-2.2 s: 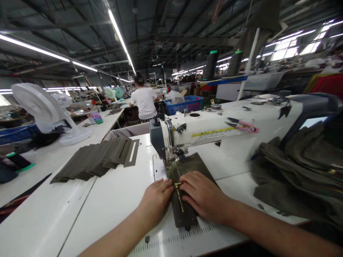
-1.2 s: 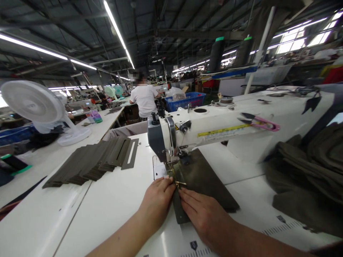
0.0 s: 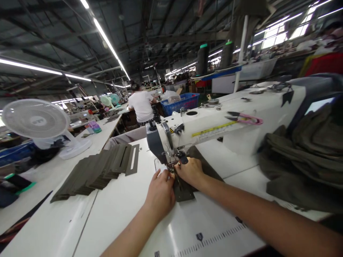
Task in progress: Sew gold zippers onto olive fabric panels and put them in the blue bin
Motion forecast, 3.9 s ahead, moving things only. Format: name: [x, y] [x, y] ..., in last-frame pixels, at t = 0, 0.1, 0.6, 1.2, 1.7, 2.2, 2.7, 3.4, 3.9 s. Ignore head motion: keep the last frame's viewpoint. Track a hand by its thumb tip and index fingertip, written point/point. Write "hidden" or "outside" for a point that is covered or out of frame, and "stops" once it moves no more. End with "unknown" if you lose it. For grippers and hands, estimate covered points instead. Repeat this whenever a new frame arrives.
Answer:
olive panel with gold zipper and facing: [194, 173] [194, 173] [196, 172] [193, 165] [192, 165] [191, 162] [190, 163] [188, 162] [186, 162]
left hand: [170, 191]/[176, 180] [170, 192]/[177, 180] [175, 194]/[182, 188] [173, 182]/[179, 179] [173, 181]/[173, 184] [172, 176]/[174, 180] [172, 181]/[176, 181] [170, 177]/[174, 178] [170, 176]/[172, 177]

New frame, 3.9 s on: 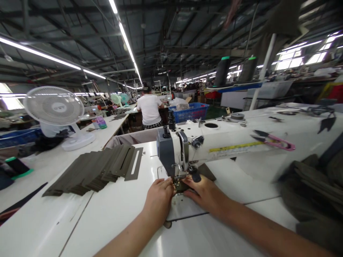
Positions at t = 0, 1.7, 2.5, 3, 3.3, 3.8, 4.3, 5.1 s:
olive panel with gold zipper and facing: [194, 177] [213, 223] [218, 207] [217, 214] [214, 208] [213, 206] [212, 203] [212, 203]
left hand: [173, 190]/[176, 191] outside/[247, 244] [237, 252]/[246, 245] [175, 195]/[179, 196] [175, 194]/[181, 195] [176, 193]/[180, 194] [174, 192]/[179, 194] [173, 190]/[179, 191]

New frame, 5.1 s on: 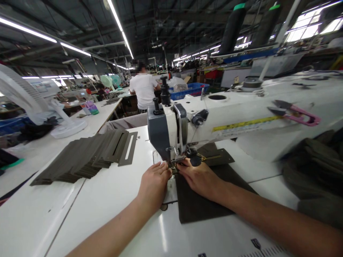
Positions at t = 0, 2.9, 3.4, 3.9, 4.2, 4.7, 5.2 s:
olive panel with gold zipper: hidden outside outside outside outside [252, 255] [224, 245]
right hand: [183, 170]/[177, 171] outside outside [302, 203]/[288, 210] [210, 225]/[202, 226] outside [243, 249]/[235, 256]

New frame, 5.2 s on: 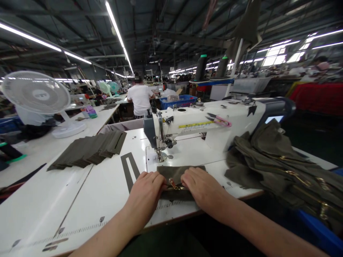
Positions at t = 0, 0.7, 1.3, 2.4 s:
olive panel with gold zipper: [180, 183] [175, 191] [185, 181] [183, 181]
left hand: [163, 185]/[165, 186] [160, 188]/[157, 169] [175, 210]/[167, 172] [177, 208]/[166, 168]
right hand: [187, 182]/[184, 188] [194, 182]/[192, 174] [191, 165]/[194, 162] [176, 170]/[174, 157]

